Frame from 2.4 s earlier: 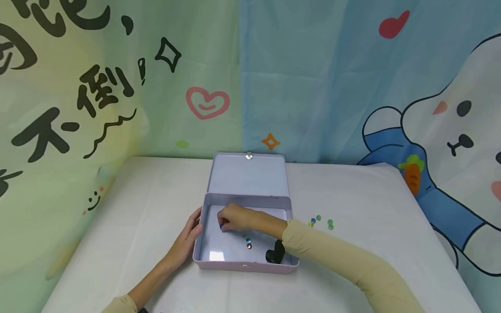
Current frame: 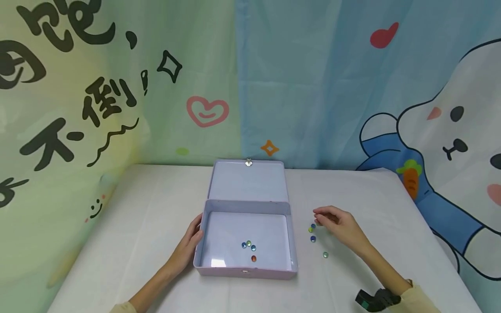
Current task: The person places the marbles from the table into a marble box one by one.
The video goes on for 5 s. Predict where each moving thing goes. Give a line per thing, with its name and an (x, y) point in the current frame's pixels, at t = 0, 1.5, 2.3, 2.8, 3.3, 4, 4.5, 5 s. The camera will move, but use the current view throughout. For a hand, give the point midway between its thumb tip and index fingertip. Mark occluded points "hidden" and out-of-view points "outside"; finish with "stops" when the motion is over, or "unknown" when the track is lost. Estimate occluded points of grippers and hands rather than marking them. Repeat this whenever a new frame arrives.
green glass marble: hidden (330, 231) (330, 232) (325, 232) (312, 226) (281, 221) (254, 215) (234, 214)
right hand: (319, 213) (334, 229) (334, 232) (329, 233) (315, 228) (287, 224) (261, 217) (242, 216)

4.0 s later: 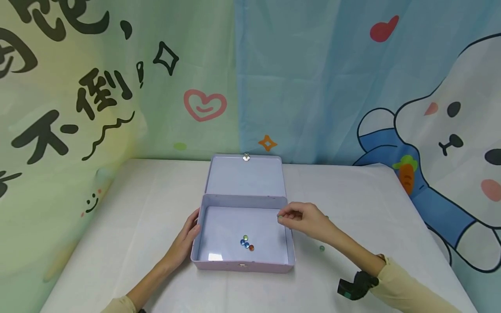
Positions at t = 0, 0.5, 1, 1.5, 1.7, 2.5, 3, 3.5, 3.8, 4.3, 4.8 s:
green glass marble: (279, 216) (251, 210) (230, 208) (227, 218) (225, 221) (222, 225) (223, 225) (247, 238) stops
right hand: (284, 219) (258, 212) (240, 211) (236, 220) (234, 221) (232, 228) (231, 227) (238, 215) (246, 211) (302, 207) (328, 235)

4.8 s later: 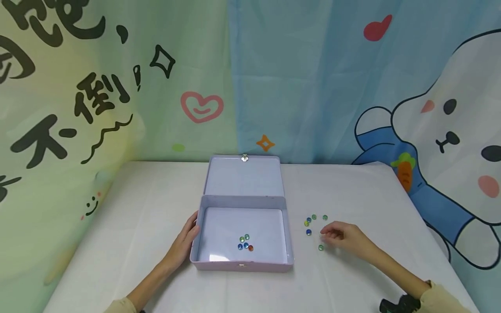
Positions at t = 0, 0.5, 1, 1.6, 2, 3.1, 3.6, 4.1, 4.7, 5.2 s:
green glass marble: (320, 248) (319, 248) (318, 248) (316, 248) (316, 249) (314, 247) (310, 236) (298, 227) (279, 225) (271, 221)
right hand: (326, 234) (323, 249) (322, 248) (319, 248) (319, 248) (319, 247) (315, 236) (304, 228) (287, 226) (278, 222)

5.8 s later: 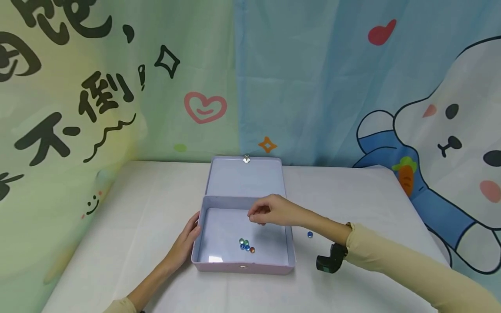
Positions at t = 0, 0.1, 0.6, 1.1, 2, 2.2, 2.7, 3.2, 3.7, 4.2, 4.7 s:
green glass marble: (249, 216) (245, 215) (232, 220) (232, 224) (236, 227) (246, 235) stops
right hand: (256, 218) (253, 218) (241, 223) (238, 225) (242, 229) (244, 227) (254, 215) (299, 207) (325, 215) (321, 217) (319, 218)

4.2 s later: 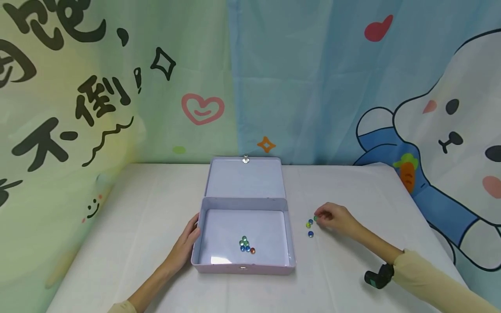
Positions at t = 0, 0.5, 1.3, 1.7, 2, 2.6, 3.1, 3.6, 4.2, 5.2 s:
green glass marble: (315, 218) (315, 217) (316, 211) (311, 207) (306, 210) (291, 211) (266, 209) (237, 212) (221, 223) (220, 230)
right hand: (322, 216) (320, 217) (322, 212) (316, 208) (311, 209) (297, 210) (272, 209) (245, 213) (229, 223) (228, 232)

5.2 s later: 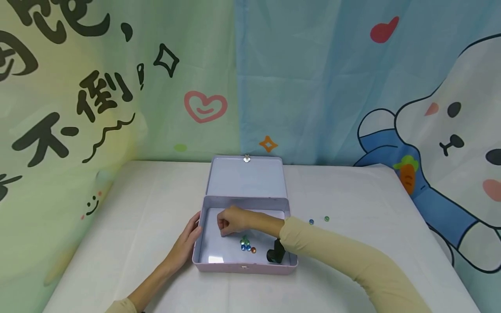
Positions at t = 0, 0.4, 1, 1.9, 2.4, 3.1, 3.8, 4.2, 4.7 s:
green glass marble: (221, 230) (221, 230) (242, 236) stops
right hand: (229, 231) (229, 231) (261, 205) (336, 215) (331, 218) stops

